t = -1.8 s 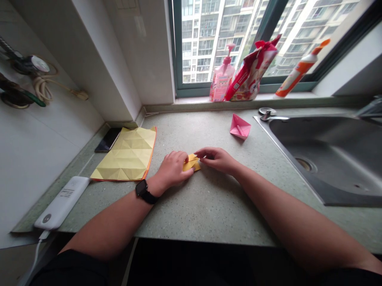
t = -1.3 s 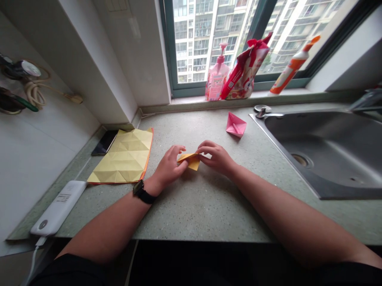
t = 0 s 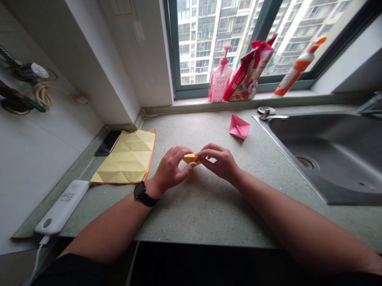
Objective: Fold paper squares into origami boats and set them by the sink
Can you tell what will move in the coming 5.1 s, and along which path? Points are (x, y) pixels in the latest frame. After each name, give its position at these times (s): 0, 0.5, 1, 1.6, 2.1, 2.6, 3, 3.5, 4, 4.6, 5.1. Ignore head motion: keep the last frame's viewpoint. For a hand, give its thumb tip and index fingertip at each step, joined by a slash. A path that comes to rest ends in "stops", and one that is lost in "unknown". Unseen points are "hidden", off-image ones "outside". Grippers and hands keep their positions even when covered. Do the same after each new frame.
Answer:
golden-yellow origami boat: (190, 158) (186, 162) (193, 150) (198, 144) (193, 155) (193, 154) (198, 153) (201, 158) (193, 165) (197, 166) (197, 164)
left hand: (192, 163)/(194, 155) (195, 160)/(193, 162) (176, 144)/(176, 146) (178, 152)/(179, 151) (191, 170)/(189, 160) (187, 160)/(186, 155) (186, 157)/(187, 159) (190, 161)/(190, 161) (188, 162)/(190, 147) (198, 176)/(201, 162) (202, 174)/(201, 159)
right hand: (198, 158)/(195, 159) (196, 160)/(195, 162) (209, 142)/(208, 143) (219, 134)/(220, 136) (207, 147)/(207, 149) (208, 145)/(209, 147) (200, 156)/(201, 144) (198, 159)/(197, 159) (200, 153)/(199, 144) (201, 156)/(196, 155) (201, 155)/(193, 149)

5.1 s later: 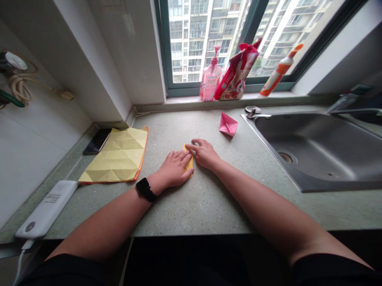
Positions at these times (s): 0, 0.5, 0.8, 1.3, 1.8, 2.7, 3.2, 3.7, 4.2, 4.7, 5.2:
golden-yellow origami boat: (189, 161) (189, 165) (189, 166) (187, 161) (183, 165) (188, 160) (189, 155) (188, 156) (188, 158) (203, 131) (234, 119)
left hand: (193, 170)/(193, 156) (198, 175)/(195, 156) (200, 181)/(196, 158) (193, 203)/(193, 177) (172, 214)/(177, 194) (187, 176)/(187, 161) (178, 163)/(183, 165) (179, 164)/(184, 165) (183, 164)/(189, 155) (177, 154)/(176, 141) (188, 156)/(186, 145)
right hand: (193, 152)/(185, 147) (194, 150)/(185, 148) (189, 149)/(186, 148) (187, 156)/(185, 149) (187, 157)/(184, 149) (193, 146)/(189, 137) (197, 144)/(195, 141) (192, 156)/(191, 158) (191, 157)/(189, 159) (208, 132)/(207, 137) (231, 123)/(223, 124)

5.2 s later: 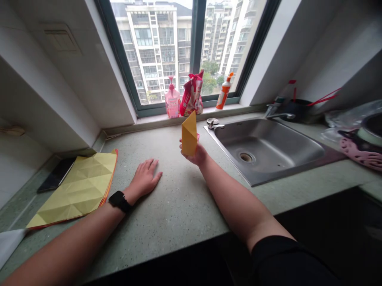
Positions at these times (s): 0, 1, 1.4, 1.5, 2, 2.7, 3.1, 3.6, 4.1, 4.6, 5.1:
golden-yellow origami boat: (189, 134) (210, 130) (186, 138) (179, 144) (169, 157) (169, 159) (169, 160) (169, 164) (167, 168) stops
pink origami boat: (198, 137) (189, 139) (159, 157) (160, 165) (167, 170) (168, 171) (168, 172) (169, 176) stops
left hand: (160, 173)/(158, 162) (187, 146)/(187, 146) (152, 164)/(160, 163) (150, 172)/(158, 171) (158, 175)/(167, 172) (158, 174)/(167, 173) (157, 175)/(167, 173) (158, 174)/(165, 175) (159, 175)/(162, 170) (160, 175)/(164, 173) (160, 177)/(165, 176)
right hand: (187, 138)/(183, 139) (207, 131)/(206, 132) (185, 140)/(186, 141) (178, 144)/(180, 146) (166, 153)/(174, 159) (166, 156)/(173, 161) (166, 157)/(173, 162) (166, 161)/(176, 165) (166, 166)/(174, 170) (167, 167)/(175, 170) (166, 163)/(174, 170)

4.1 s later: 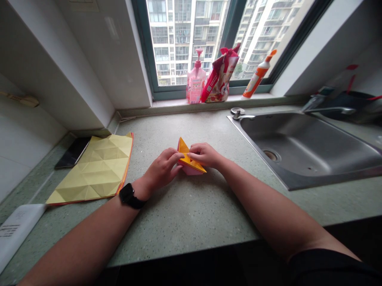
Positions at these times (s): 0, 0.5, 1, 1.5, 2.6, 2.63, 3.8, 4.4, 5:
golden-yellow origami boat: (189, 158) (188, 157) (186, 157) (186, 155) (179, 151) (179, 151) (183, 147) (186, 148) (210, 126)
pink origami boat: (190, 170) (190, 170) (188, 170) (189, 167) (181, 133) (183, 132) (185, 160) (186, 163) (210, 137)
left hand: (181, 165)/(185, 160) (180, 165)/(184, 163) (179, 167)/(185, 166) (178, 168)/(183, 166) (172, 154)/(168, 150) (172, 153)/(166, 149) (176, 151)/(175, 156) (173, 150)/(174, 159) (175, 156)/(177, 158)
right hand: (187, 156)/(195, 161) (188, 157)/(198, 161) (187, 153)/(195, 161) (189, 158)/(188, 157) (188, 148)/(188, 150) (187, 148)/(189, 149) (191, 149)/(195, 149) (190, 148)/(194, 149) (228, 120)/(227, 122)

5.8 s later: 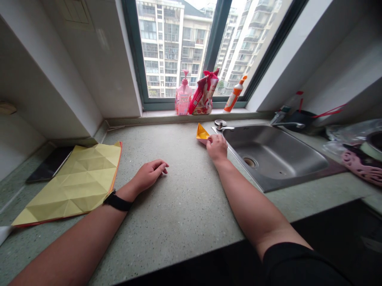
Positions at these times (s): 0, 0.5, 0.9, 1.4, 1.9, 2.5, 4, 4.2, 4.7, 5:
creased pale yellow paper square: (78, 181) (78, 181) (78, 181) (78, 181) (78, 181) (78, 177) (156, 162) (165, 172) stops
left hand: (166, 166)/(168, 170) (167, 166)/(168, 172) (167, 167)/(169, 172) (168, 170)/(172, 172) (164, 166)/(166, 163) (111, 188)/(103, 178) (166, 183)/(167, 187) (196, 188)/(189, 187) (184, 202)/(192, 193) (188, 209)/(196, 197)
right hand: (209, 142)/(207, 141) (212, 142)/(210, 141) (193, 146)/(189, 145) (181, 159)/(178, 158) (180, 156)/(178, 151) (184, 155)/(181, 155) (180, 150)/(182, 138) (181, 154)/(185, 136) (180, 154)/(175, 147) (168, 176)/(160, 171)

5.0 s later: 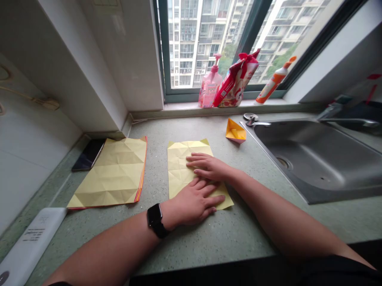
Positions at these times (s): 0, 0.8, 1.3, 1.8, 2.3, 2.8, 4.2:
creased pale yellow paper square: (194, 173) (193, 174) (194, 173) (194, 172) (194, 176) (194, 174) (186, 170)
left hand: (217, 212)/(225, 199) (221, 220)/(224, 198) (222, 220)/(226, 199) (219, 216)/(224, 200) (222, 229)/(230, 208) (223, 235)/(230, 209) (217, 206)/(209, 199)
right hand: (193, 175)/(185, 169) (166, 147)/(160, 136) (193, 155)/(191, 143) (199, 133)/(200, 127) (171, 164)/(173, 147) (184, 140)/(186, 130) (202, 144)/(197, 140)

